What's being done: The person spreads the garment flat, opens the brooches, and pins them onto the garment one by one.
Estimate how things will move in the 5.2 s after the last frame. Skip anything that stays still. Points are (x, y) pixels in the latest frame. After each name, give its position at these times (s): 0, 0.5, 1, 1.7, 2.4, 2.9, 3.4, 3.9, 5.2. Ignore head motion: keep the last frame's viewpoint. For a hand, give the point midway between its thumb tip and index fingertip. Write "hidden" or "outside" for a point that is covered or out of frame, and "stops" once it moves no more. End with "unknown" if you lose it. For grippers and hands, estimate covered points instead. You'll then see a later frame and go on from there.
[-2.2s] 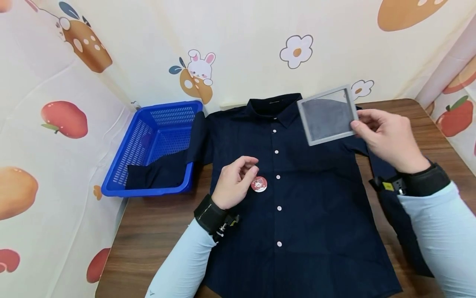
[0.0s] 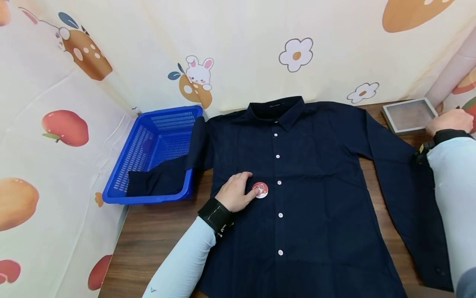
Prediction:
round red brooch: (260, 190) (260, 190) (260, 190) (260, 190) (260, 190) (259, 191) (261, 190) (264, 182) (270, 168)
left hand: (255, 183) (254, 183) (252, 182) (251, 190) (252, 196) (253, 198) (253, 196) (257, 181) (266, 171)
right hand: (451, 121) (445, 126) (436, 104) (311, 136) (262, 190) (259, 193) (260, 193) (265, 185) (272, 171)

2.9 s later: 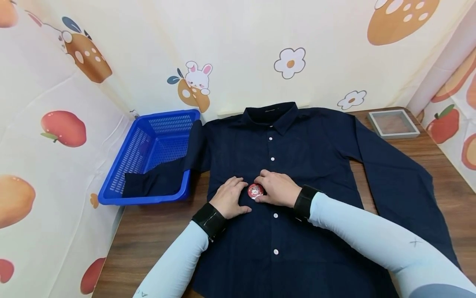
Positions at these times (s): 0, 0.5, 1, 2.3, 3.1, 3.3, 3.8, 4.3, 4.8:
round red brooch: (255, 191) (257, 190) (260, 182) (266, 169) (269, 168) stops
left hand: (249, 198) (250, 197) (254, 181) (262, 172) (261, 170) (262, 168) (263, 173) stops
right hand: (255, 193) (256, 193) (261, 185) (268, 171) (274, 169) (274, 168) (273, 167) (274, 174) (274, 175)

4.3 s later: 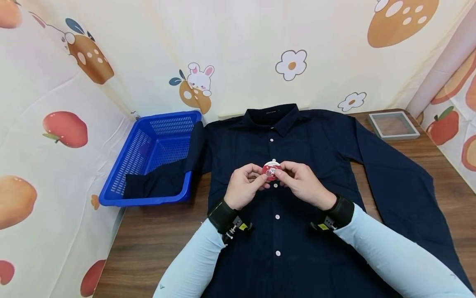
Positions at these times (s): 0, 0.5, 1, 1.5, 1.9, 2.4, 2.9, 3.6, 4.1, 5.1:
round red brooch: (271, 171) (273, 172) (273, 171) (274, 175) (275, 177) (274, 178) (274, 180) (275, 175) (278, 166) (311, 123)
left hand: (267, 176) (268, 174) (269, 173) (272, 177) (273, 179) (273, 181) (273, 182) (272, 179) (275, 173) (297, 140)
right hand: (276, 175) (276, 175) (278, 174) (277, 175) (277, 178) (276, 179) (275, 180) (279, 175) (284, 166) (316, 121)

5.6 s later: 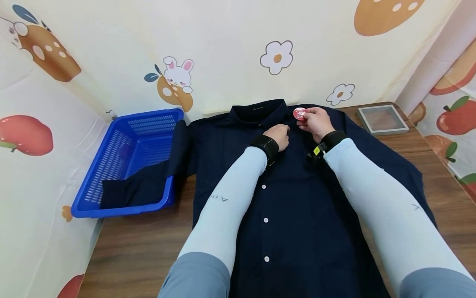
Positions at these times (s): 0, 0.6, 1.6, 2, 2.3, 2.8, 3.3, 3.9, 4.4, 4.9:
round red brooch: (300, 113) (297, 113) (294, 118) (294, 118) (294, 119) stops
left hand: (290, 133) (288, 127) (283, 127) (284, 129) (285, 128) (285, 129) (284, 126) stops
right hand: (304, 112) (301, 110) (298, 117) (298, 117) (297, 117) (298, 117) (301, 117) (299, 118) stops

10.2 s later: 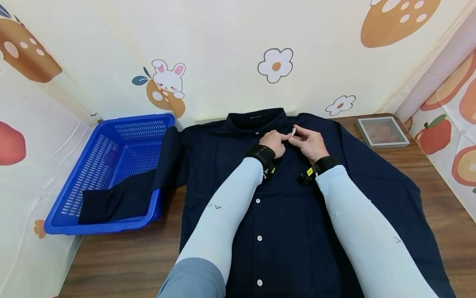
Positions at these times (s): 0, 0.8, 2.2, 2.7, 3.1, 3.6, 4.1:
left hand: (287, 138) (287, 137) (277, 145) (277, 152) (278, 153) (277, 154) (271, 151)
right hand: (293, 131) (293, 131) (298, 129) (291, 131) (288, 132) (288, 134) (300, 141)

